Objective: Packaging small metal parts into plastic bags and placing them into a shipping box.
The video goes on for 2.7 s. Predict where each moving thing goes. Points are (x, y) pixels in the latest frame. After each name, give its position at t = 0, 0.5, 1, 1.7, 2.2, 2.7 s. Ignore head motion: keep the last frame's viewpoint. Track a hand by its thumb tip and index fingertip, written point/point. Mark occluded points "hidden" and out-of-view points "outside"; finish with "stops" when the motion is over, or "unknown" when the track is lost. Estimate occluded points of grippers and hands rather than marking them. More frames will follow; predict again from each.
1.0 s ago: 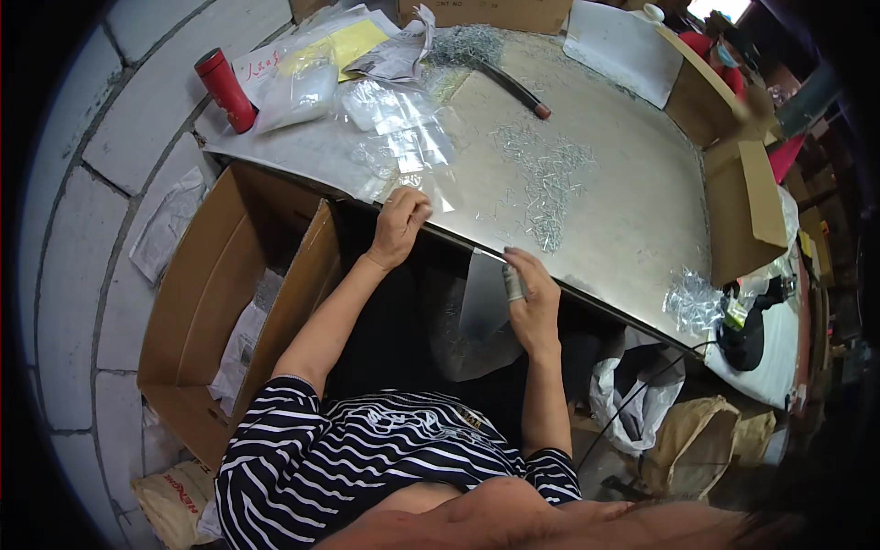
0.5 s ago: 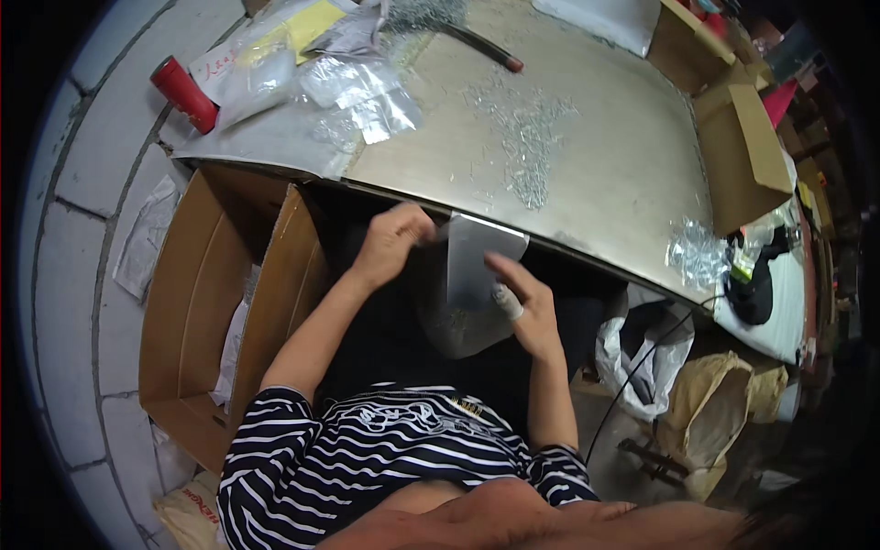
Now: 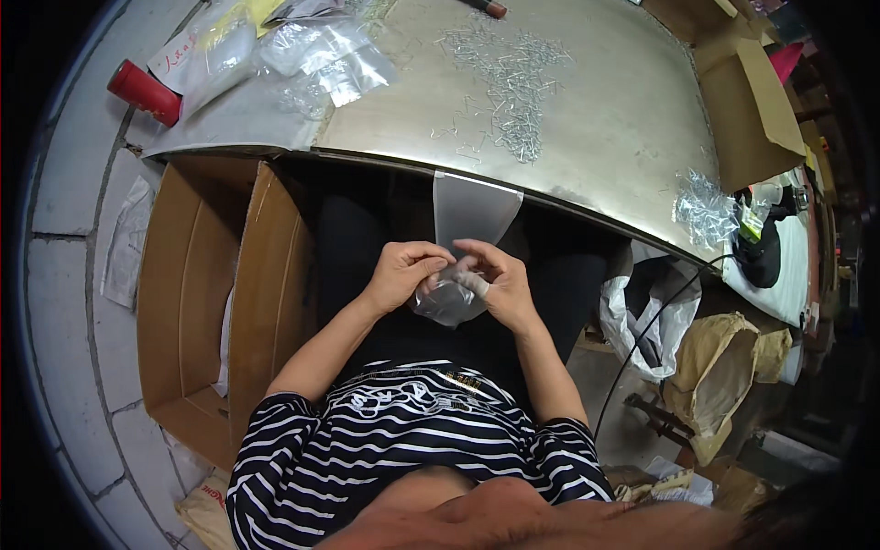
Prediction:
small clear plastic bag: (448, 293) (450, 292) (450, 289) (454, 286) (473, 278) (707, 208)
bunch of small metal pins: (521, 140) (521, 140) (504, 126) (454, 279) (472, 279) (707, 210)
left hand: (441, 257)/(448, 257) (438, 285)/(431, 280) (442, 231)/(462, 240) (457, 293)/(467, 267) (458, 259)/(473, 256) (449, 263)/(462, 267)
right hand: (461, 269)/(458, 247) (479, 289)/(475, 279) (495, 168)/(501, 132) (475, 281)/(463, 256) (498, 268)/(500, 261) (696, 221)/(712, 203)

